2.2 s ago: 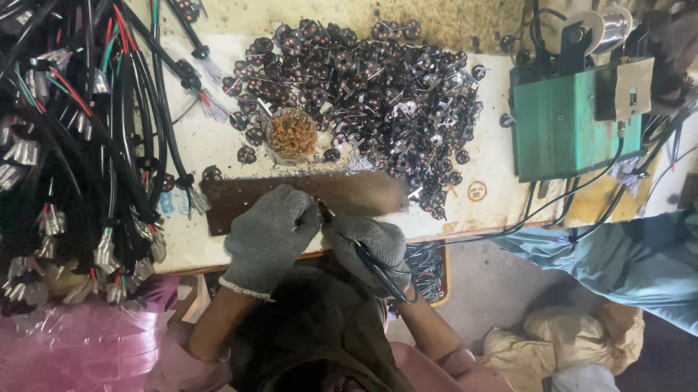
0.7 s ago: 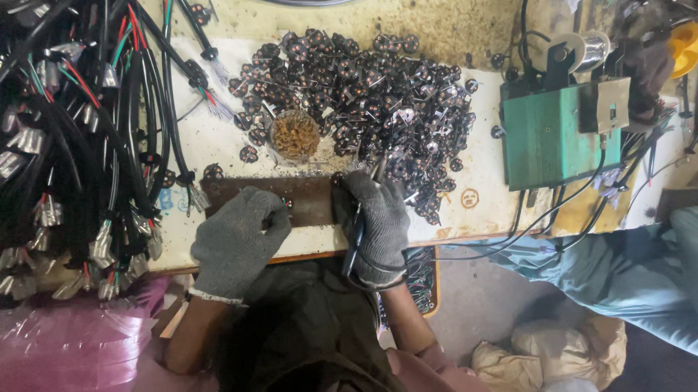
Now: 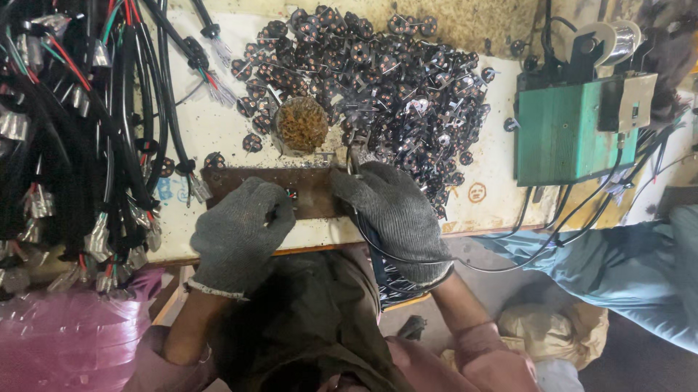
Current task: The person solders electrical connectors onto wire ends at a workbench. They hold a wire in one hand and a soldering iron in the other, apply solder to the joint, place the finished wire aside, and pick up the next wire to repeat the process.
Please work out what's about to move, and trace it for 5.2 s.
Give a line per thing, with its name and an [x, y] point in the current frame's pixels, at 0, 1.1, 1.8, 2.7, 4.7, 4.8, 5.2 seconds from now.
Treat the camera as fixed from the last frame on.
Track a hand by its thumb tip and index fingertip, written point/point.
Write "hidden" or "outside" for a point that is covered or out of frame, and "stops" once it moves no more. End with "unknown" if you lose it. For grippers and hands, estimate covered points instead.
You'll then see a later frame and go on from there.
blue-handled soldering iron: [358, 212] [364, 228] [378, 226] [342, 278] [386, 243] [380, 260] [354, 252]
black cable with colored wires: hidden hidden hidden hidden hidden [147, 253] [292, 244]
small round black connector: [291, 194] [319, 207] hidden hidden hidden hidden hidden
left hand: [286, 211]/[283, 206] [283, 243]/[265, 223] [175, 161]/[110, 153] [248, 207]/[289, 225] [113, 174]/[109, 171] [144, 221]/[148, 239] [297, 258]/[299, 246]
right hand: [356, 206]/[342, 180] [333, 209]/[356, 187] [352, 198]/[363, 172] [326, 258]/[334, 241] [365, 217]/[367, 209] [344, 234]/[352, 220] [340, 237]/[342, 225]

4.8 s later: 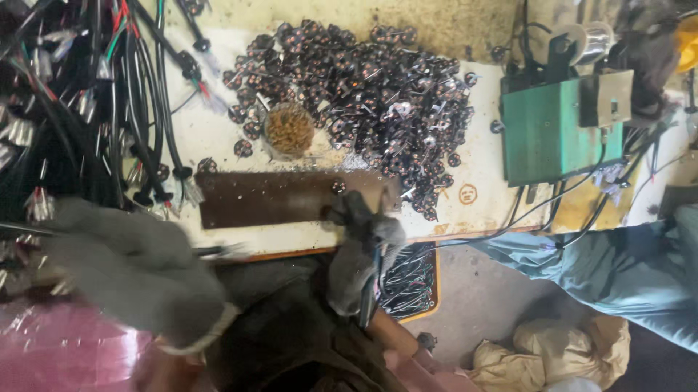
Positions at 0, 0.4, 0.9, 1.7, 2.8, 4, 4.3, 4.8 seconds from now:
blue-handled soldering iron: [375, 261] [349, 254] [369, 248] [368, 253] [366, 235] [361, 265] stops
black cable with colored wires: [142, 244] [288, 246] [288, 249] [285, 261] [259, 219] [261, 249] stops
small round black connector: [338, 187] [338, 187] [338, 187] [338, 187] [327, 204] [314, 206] stops
left hand: [139, 214]/[143, 232] [293, 260]/[295, 249] [297, 248]/[297, 239] [300, 259]/[301, 244] [277, 214]/[272, 209] [315, 228]/[307, 215] stops
right hand: [339, 236]/[346, 223] [334, 239]/[337, 228] [331, 239]/[352, 218] [321, 244]/[328, 226] [331, 212]/[341, 196] [337, 257]/[343, 242] [343, 256]/[346, 243] [353, 248]/[355, 250]

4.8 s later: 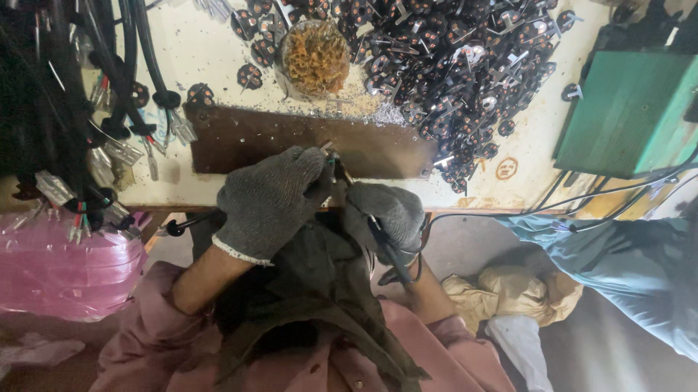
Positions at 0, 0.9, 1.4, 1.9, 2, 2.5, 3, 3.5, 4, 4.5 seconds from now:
blue-handled soldering iron: [374, 223] [379, 216] [402, 221] [361, 197] [386, 206] [376, 218] [398, 213] [401, 214] [389, 211] [367, 200]
black cable with colored wires: [256, 199] [258, 198] [250, 200] [247, 198] [259, 200] [273, 199] [280, 202] [243, 176] [268, 202] [285, 190]
small round black connector: [329, 155] [330, 154] [326, 165] [331, 165] [332, 165] [316, 168] [309, 153] [250, 77] [289, 132] [325, 160]
left hand: [326, 177]/[321, 162] [327, 182]/[321, 161] [316, 184]/[307, 180] [332, 183]/[320, 170] [324, 178]/[317, 160] [303, 191]/[296, 178] [313, 204]/[315, 193] [282, 134]/[273, 139] [322, 161]/[310, 143] [314, 198]/[314, 184]
right hand: [365, 206]/[366, 207] [376, 195]/[386, 177] [384, 205]/[394, 185] [357, 169]/[359, 149] [352, 179]/[359, 160] [344, 204]/[354, 180] [343, 199]/[356, 189] [359, 181]/[369, 185] [357, 174]/[371, 167] [339, 184]/[344, 160]

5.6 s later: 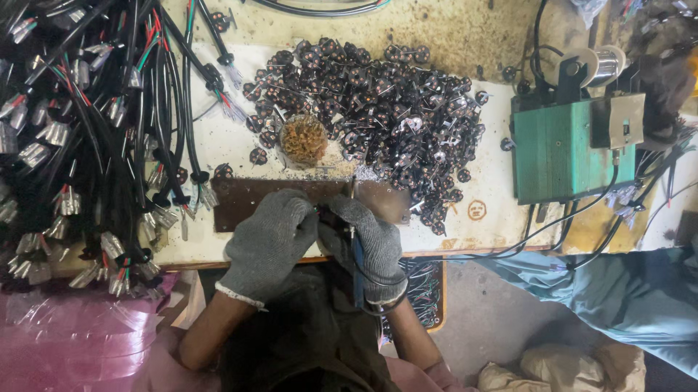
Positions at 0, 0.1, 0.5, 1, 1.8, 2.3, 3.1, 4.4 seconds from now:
blue-handled soldering iron: [354, 240] [355, 240] [364, 239] [367, 272] [359, 289] [362, 283] [360, 273] [381, 231]
black cable with colored wires: [286, 234] [286, 235] [285, 235] [284, 239] [287, 246] [288, 248] [290, 249] [269, 223]
left hand: [312, 220]/[308, 211] [312, 221]/[308, 211] [311, 225]/[307, 211] [310, 222]/[308, 215] [319, 237]/[316, 218] [318, 233]/[314, 222] [318, 237]/[314, 224] [294, 212]/[282, 207]
right hand: [347, 217]/[338, 204] [350, 213]/[339, 205] [339, 229]/[345, 208] [346, 261]/[347, 247] [347, 278]/[342, 264] [341, 274]/[344, 258] [337, 256]/[346, 250] [348, 188]/[352, 165]

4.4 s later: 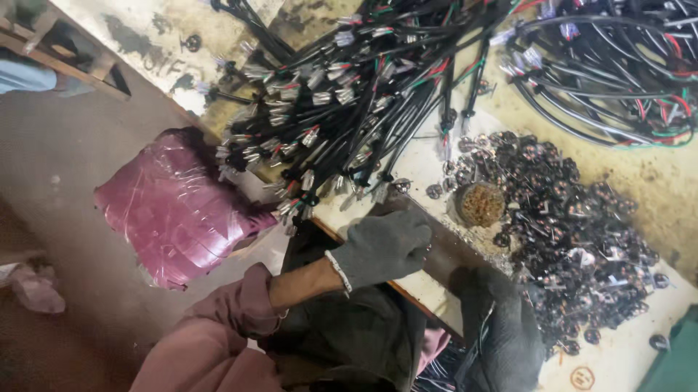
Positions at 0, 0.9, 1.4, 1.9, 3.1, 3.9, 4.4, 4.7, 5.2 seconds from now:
blue-handled soldering iron: [485, 327] [473, 362] [469, 336] [481, 337] [456, 348] [463, 352] [469, 353] [467, 327] [453, 320]
black cable with colored wires: [398, 248] [408, 283] [385, 274] hidden hidden hidden hidden hidden hidden
black cable with colored wires: hidden hidden hidden hidden [392, 292] [381, 295] [393, 292] [436, 224] [402, 255]
small round black connector: hidden [475, 275] [475, 275] [475, 275] [475, 275] [475, 275] [475, 275] [474, 276] [451, 273]
left hand: [423, 254]/[418, 244] [429, 284]/[432, 278] [390, 278]/[397, 262] [443, 223]/[445, 183] [405, 303]/[413, 293] [405, 305]/[408, 298] [422, 305]/[422, 299] [461, 234]/[453, 228] [421, 265]/[421, 259]
right hand: [479, 269]/[499, 255] [462, 328]/[476, 318] [463, 295]/[478, 297] [474, 296]/[482, 285] [420, 315]/[437, 304] [435, 324]/[466, 312] [430, 317]/[464, 311] [454, 292]/[486, 288] [433, 288]/[463, 281]

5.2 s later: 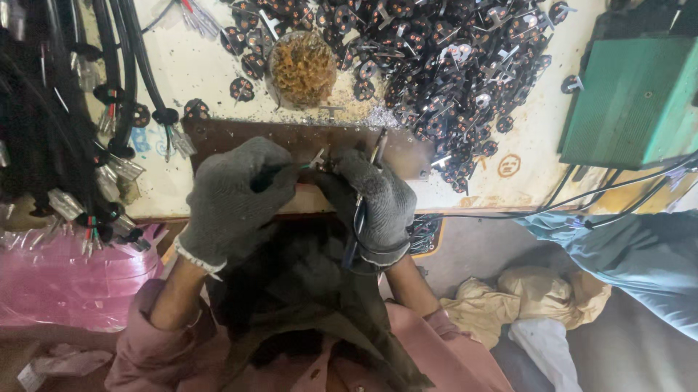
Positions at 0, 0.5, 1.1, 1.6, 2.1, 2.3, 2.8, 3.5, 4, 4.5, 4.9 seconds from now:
blue-handled soldering iron: [361, 201] [379, 229] [373, 230] [379, 223] [371, 226] [376, 226] [417, 202] [360, 201] [367, 215] [366, 213] [392, 209]
black cable with colored wires: [265, 177] [284, 193] [262, 205] [260, 207] [259, 207] [260, 208] [257, 205] [263, 207] [286, 204] [279, 193] [289, 204]
left hand: [294, 172]/[289, 165] [316, 178]/[313, 171] [323, 176]/[315, 165] [324, 175]/[315, 166] [322, 183]/[315, 170] [323, 179]/[316, 165] [316, 173]/[312, 169] [321, 187]/[307, 175] [309, 193]/[307, 188] [300, 190]/[299, 182] [309, 203]/[308, 190]
right hand: [326, 181]/[348, 156] [358, 215]/[360, 202] [351, 216]/[353, 204] [355, 209]/[359, 198] [345, 213]/[355, 203] [349, 202]/[360, 192] [367, 198]/[392, 174] [332, 173]/[359, 146] [342, 199]/[346, 179] [338, 190]/[350, 177] [342, 191]/[346, 176]

